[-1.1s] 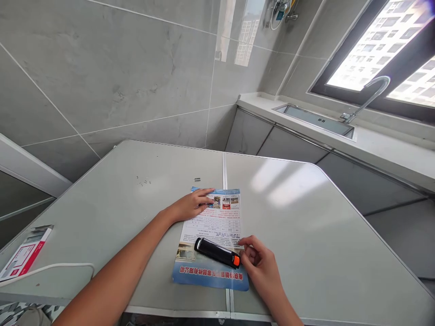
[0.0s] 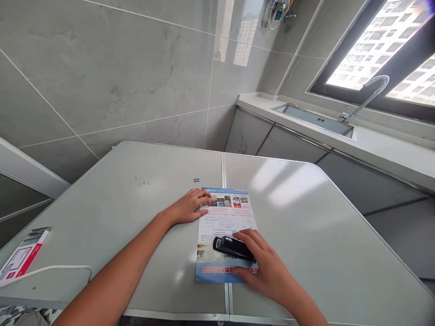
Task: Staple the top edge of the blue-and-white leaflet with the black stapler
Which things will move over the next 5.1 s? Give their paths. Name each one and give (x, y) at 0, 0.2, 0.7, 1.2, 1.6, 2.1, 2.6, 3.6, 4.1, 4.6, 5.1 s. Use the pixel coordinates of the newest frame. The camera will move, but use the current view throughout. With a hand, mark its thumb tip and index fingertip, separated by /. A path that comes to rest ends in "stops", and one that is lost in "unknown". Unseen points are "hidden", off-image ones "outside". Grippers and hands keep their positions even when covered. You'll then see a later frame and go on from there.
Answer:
black stapler with orange button: (235, 248) (231, 246) (229, 204) (231, 207) (232, 208) (232, 208) (231, 207) (234, 206) (234, 204) (231, 206) (239, 198)
left hand: (208, 211)/(211, 209) (208, 211)/(211, 209) (199, 204)/(211, 201) (211, 218)/(214, 207) (212, 216)/(209, 209) (212, 215)/(208, 210) (213, 216)/(208, 210) (214, 213)/(214, 202) (215, 202)/(219, 198) (213, 200)/(216, 197) (210, 198)/(214, 196)
right hand: (239, 262)/(235, 239) (237, 246)/(233, 240) (229, 208)/(229, 199) (226, 212)/(222, 203) (246, 205)/(244, 213) (250, 208)/(264, 218) (248, 207)/(259, 217) (235, 212)/(229, 202) (241, 214)/(230, 211) (233, 217)/(227, 217) (247, 206)/(237, 202)

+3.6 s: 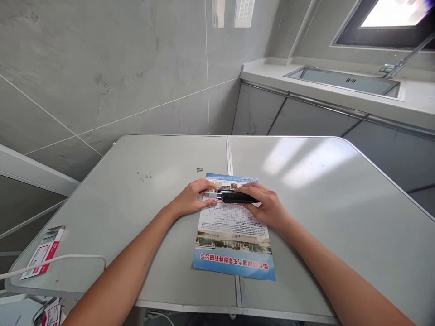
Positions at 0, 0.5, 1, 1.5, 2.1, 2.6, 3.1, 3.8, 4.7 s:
black stapler with orange button: (238, 197) (237, 195) (234, 197) (242, 188) (235, 213) (237, 219) (240, 220) stops
small strip of staples: hidden hidden hidden (212, 190) (206, 178) (214, 185) (215, 189) (220, 210) (268, 168)
left hand: (218, 203)/(218, 192) (217, 193)/(223, 187) (215, 191)/(219, 187) (212, 188)/(218, 185) (205, 181)/(208, 170) (212, 187)/(217, 179) (215, 190)/(218, 183) (217, 213)/(227, 195) (202, 181)/(207, 173)
right hand: (242, 201)/(234, 191) (248, 203)/(234, 202) (239, 207)/(232, 208) (254, 194)/(241, 191) (239, 218)/(236, 207) (241, 220)/(236, 213) (246, 220)/(238, 213) (227, 230)/(220, 218) (266, 177)/(265, 172)

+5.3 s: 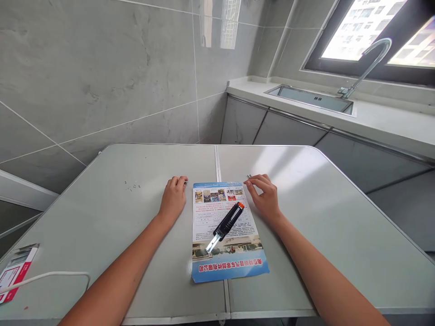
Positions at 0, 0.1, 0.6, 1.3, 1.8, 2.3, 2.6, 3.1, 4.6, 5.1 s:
black stapler with orange button: (228, 222) (228, 222) (226, 225) (231, 201) (231, 203) (232, 204) (238, 201) (224, 213) (250, 188) (243, 194)
left hand: (182, 186)/(188, 182) (178, 184)/(185, 179) (190, 186)/(190, 181) (209, 205)/(213, 204) (215, 210)/(217, 211) (215, 211)/(217, 211) (208, 208)/(215, 208) (209, 209)/(208, 212) (202, 201)/(206, 185) (205, 204)/(210, 189)
right hand: (248, 182)/(244, 186) (245, 184)/(241, 190) (229, 240)/(219, 219) (228, 204)/(224, 193) (226, 208)/(222, 197) (226, 209)/(221, 197) (232, 204)/(228, 193) (218, 218)/(213, 206) (245, 190)/(242, 183) (243, 194)/(234, 185)

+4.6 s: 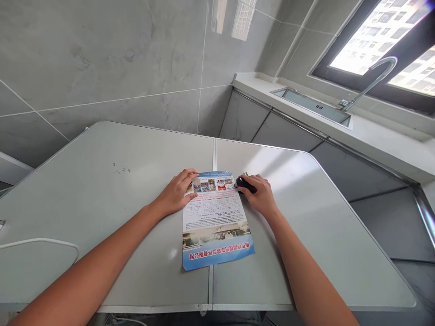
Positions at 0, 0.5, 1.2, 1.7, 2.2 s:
black stapler with orange button: (247, 185) (241, 189) (235, 190) stops
right hand: (240, 186)/(238, 180) (238, 190)/(230, 181) (234, 192)/(226, 184) stops

